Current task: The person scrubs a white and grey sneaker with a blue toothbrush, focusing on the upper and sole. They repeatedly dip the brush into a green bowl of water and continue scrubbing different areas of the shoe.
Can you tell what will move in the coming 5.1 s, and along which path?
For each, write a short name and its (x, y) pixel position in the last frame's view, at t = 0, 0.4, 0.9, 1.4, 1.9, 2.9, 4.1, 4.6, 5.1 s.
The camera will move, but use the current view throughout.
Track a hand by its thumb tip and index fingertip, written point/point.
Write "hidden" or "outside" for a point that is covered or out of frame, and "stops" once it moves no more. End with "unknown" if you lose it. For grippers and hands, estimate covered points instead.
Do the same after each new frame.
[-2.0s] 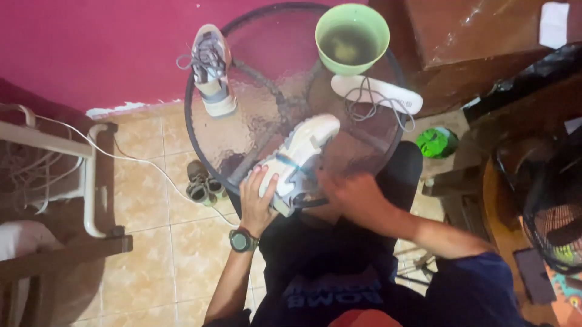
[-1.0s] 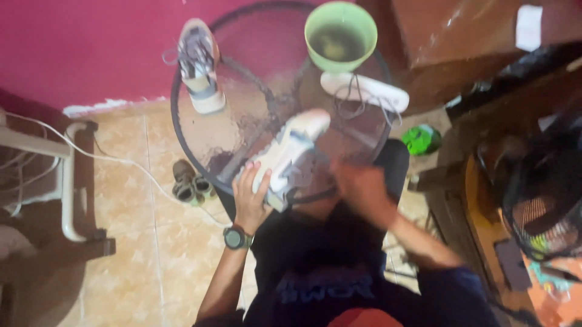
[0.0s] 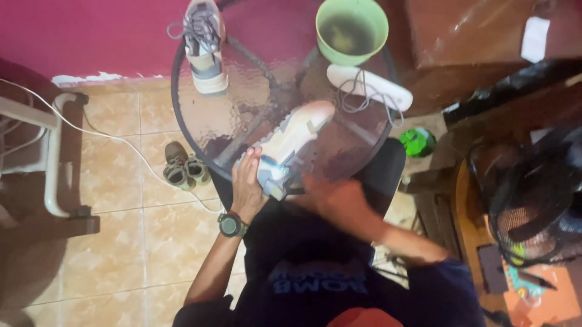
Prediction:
blue toothbrush: (284, 170) (306, 158) (291, 159) (298, 149) (299, 147) (346, 114) (271, 178) (279, 160) (301, 139)
left hand: (271, 176)/(258, 160) (272, 176)/(256, 160) (269, 177)/(267, 159) (268, 178)/(270, 158) (271, 178)/(270, 158) (269, 177)/(268, 154) (272, 175)/(244, 161) (268, 174)/(242, 162) (273, 176)/(257, 155)
right hand: (301, 194)/(307, 185) (320, 174)/(326, 174) (322, 184)/(314, 175) (327, 167)/(324, 163) (330, 160)/(328, 160) (357, 135)/(358, 126) (295, 185)/(295, 180) (302, 179)/(301, 176) (316, 161)/(324, 165)

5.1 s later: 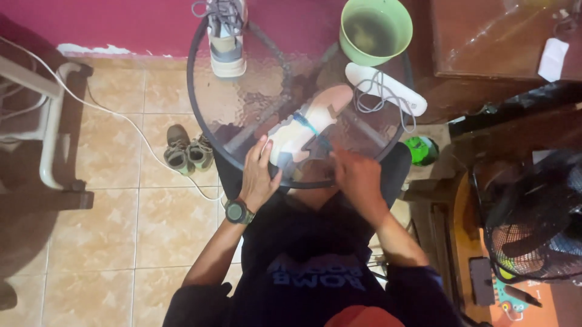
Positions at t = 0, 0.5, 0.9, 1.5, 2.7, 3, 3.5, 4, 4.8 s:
white and grey unlaced sneaker: (306, 128) (304, 128) (303, 123) (306, 126) (297, 109) (297, 106) (285, 102) (276, 96) (280, 100)
blue toothbrush: (315, 132) (340, 121) (323, 135) (312, 132) (342, 107) (358, 110) (322, 116) (295, 118) (295, 146)
left hand: (281, 167)/(269, 143) (278, 165)/(278, 141) (278, 162)/(281, 133) (279, 161)/(284, 134) (272, 131)/(264, 103) (272, 127)/(261, 101) (254, 114)/(251, 124) (249, 108)/(249, 125) (256, 113)/(247, 102)
right hand: (328, 156)/(335, 160) (351, 143)/(364, 148) (340, 155)/(344, 155) (338, 153)/(338, 150) (346, 130)/(350, 124) (365, 127)/(363, 136) (333, 138)/(334, 142) (309, 139)/(309, 140) (309, 159)/(307, 157)

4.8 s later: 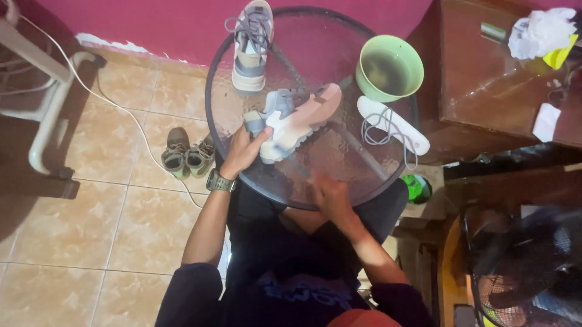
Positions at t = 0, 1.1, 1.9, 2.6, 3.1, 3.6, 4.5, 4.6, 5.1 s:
white and grey unlaced sneaker: (293, 121) (295, 125) (294, 125) (294, 127) (295, 126) (297, 128) (317, 140) stops
blue toothbrush: (300, 166) (325, 151) (297, 172) (310, 178) (304, 184) (292, 184) (302, 180) (299, 188) (309, 181)
left hand: (269, 129)/(261, 118) (277, 136)/(267, 126) (278, 139)/(268, 128) (279, 142)/(271, 127) (280, 144)/(269, 128) (280, 145)/(267, 112) (302, 162)/(303, 146) (306, 157)/(301, 147) (313, 152)/(298, 142)
right hand: (312, 181)/(310, 178) (337, 173)/(341, 171) (313, 190)/(315, 186) (324, 193)/(323, 194) (323, 200)/(323, 205) (311, 201)/(309, 192) (318, 192)/(319, 188) (313, 199)/(313, 196) (317, 194)/(322, 200)

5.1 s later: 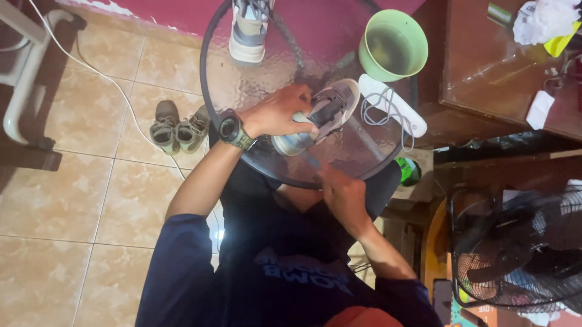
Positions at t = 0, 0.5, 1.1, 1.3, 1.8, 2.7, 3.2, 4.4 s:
white and grey unlaced sneaker: (319, 115) (320, 109) (313, 98) (314, 98) (316, 97) (321, 98) (303, 93) (297, 88)
blue toothbrush: (309, 159) (306, 163) (322, 167) (337, 164) (329, 150) (319, 151) (314, 149) (289, 131)
left hand: (315, 130)/(300, 119) (317, 128)/(303, 119) (320, 119)/(301, 120) (323, 119)/(302, 122) (325, 119)/(301, 122) (311, 123)/(301, 121) (316, 122)/(301, 119) (269, 103)/(274, 96)
right hand: (318, 173)/(322, 179) (320, 180)/(323, 175) (337, 176)/(337, 175) (351, 171)/(350, 166) (348, 147)/(346, 144) (334, 147)/(337, 143) (323, 152)/(332, 146) (302, 131)/(307, 125)

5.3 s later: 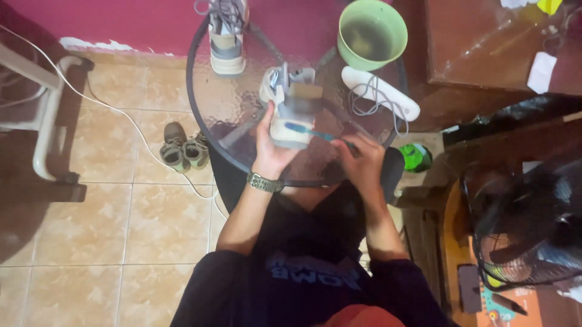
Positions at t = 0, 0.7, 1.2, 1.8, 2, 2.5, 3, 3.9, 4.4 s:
white and grey unlaced sneaker: (290, 105) (293, 99) (292, 104) (283, 103) (279, 101) stops
blue toothbrush: (318, 135) (317, 146) (327, 141) (316, 148) (305, 153) (305, 146) (304, 149) (313, 144) (304, 152)
left hand: (272, 100)/(294, 98) (276, 103)/(297, 102) (279, 107)/(295, 101) (265, 108)/(284, 99) stops
right hand: (333, 142)/(339, 142) (325, 155)/(333, 158) (345, 157)/(353, 165) (327, 160)/(336, 167) (317, 166)/(325, 166) (313, 161)/(319, 163) (312, 162)/(316, 164) (314, 159)/(317, 160) (310, 164)/(310, 168)

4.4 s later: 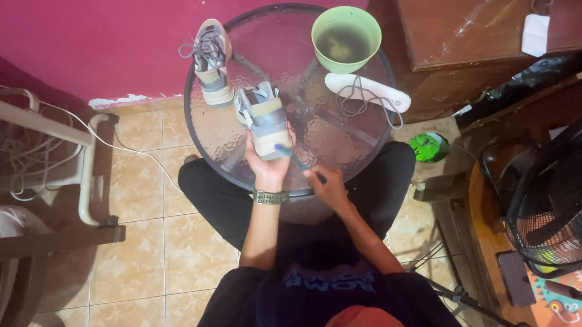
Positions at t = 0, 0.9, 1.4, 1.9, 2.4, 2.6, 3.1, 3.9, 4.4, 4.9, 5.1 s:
white and grey unlaced sneaker: (264, 119) (260, 124) (259, 125) (259, 125) (259, 126) (259, 124) (259, 125) (250, 125) stops
left hand: (250, 127)/(266, 117) (247, 132)/(264, 121) (247, 136)/(263, 125) (248, 135)/(264, 124) (247, 134)/(262, 123) (247, 137)/(261, 124) (246, 136)/(260, 125) (244, 148)/(263, 126) (241, 152)/(263, 129) (240, 150)/(266, 128) (244, 146)/(268, 126)
right hand: (307, 173)/(307, 177) (302, 175)/(306, 175) (302, 173)/(307, 177) (301, 171)/(309, 176) (305, 171)/(311, 171) (308, 166)/(310, 167) (305, 170)/(306, 168) (306, 170)/(307, 165) (307, 172)/(307, 173) (307, 175)/(307, 175) (313, 169)/(311, 170)

